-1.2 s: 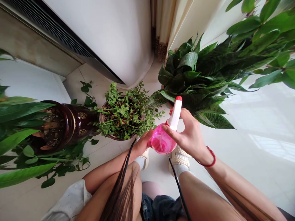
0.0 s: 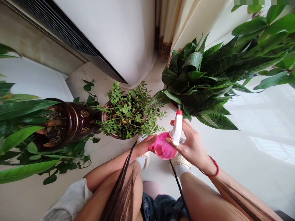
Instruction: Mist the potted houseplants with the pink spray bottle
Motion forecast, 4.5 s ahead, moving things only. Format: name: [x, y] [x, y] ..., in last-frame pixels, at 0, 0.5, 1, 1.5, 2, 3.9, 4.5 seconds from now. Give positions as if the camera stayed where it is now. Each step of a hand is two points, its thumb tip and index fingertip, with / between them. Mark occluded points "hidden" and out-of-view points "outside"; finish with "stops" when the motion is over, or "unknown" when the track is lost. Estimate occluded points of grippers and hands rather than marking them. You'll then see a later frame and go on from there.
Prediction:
pink spray bottle: [168, 142] [171, 145] [175, 147] [176, 149] [164, 146] [147, 144] [155, 145]
right hand: [164, 136]/[171, 133] [168, 137]/[174, 133] [172, 139]/[178, 132] [177, 143]/[182, 135] [160, 138]/[165, 134] [146, 136]/[151, 133] [146, 124]/[154, 129]

